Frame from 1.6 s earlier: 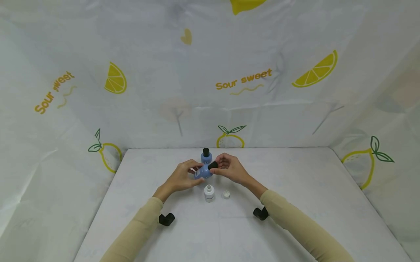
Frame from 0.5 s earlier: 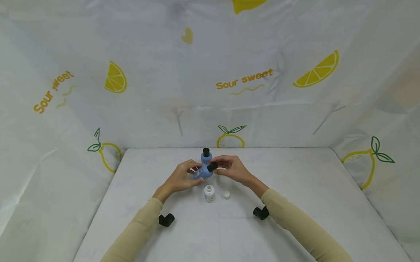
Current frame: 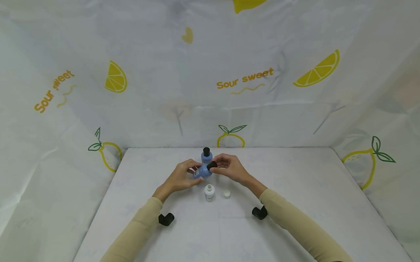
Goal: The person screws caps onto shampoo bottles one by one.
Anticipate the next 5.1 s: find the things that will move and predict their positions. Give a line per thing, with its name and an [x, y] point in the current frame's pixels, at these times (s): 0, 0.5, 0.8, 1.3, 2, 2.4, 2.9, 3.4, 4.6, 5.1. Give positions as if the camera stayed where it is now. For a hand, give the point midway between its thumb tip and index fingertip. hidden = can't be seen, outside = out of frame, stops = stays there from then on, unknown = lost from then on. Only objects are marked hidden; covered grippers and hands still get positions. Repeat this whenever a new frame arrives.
right hand: [217, 167] [217, 168] [217, 168] [216, 167] [217, 167] [218, 167] [218, 168] [218, 168] [232, 167] [232, 168]

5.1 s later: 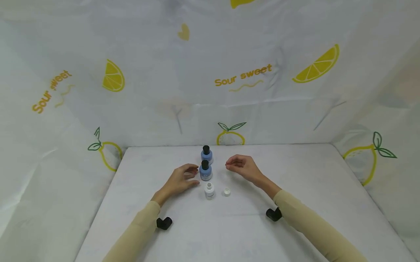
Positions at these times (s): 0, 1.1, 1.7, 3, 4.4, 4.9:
white shampoo bottle: [209, 191] [211, 191] [204, 183] [201, 180] [204, 183] [204, 183]
white bottle cap: [226, 192] [226, 192] [227, 191] [227, 169] [216, 175] [215, 175]
left hand: [203, 176] [216, 195] [209, 188] [205, 184] [210, 187] [209, 187]
right hand: [232, 166] [235, 186] [233, 193] [231, 172] [219, 176] [217, 177]

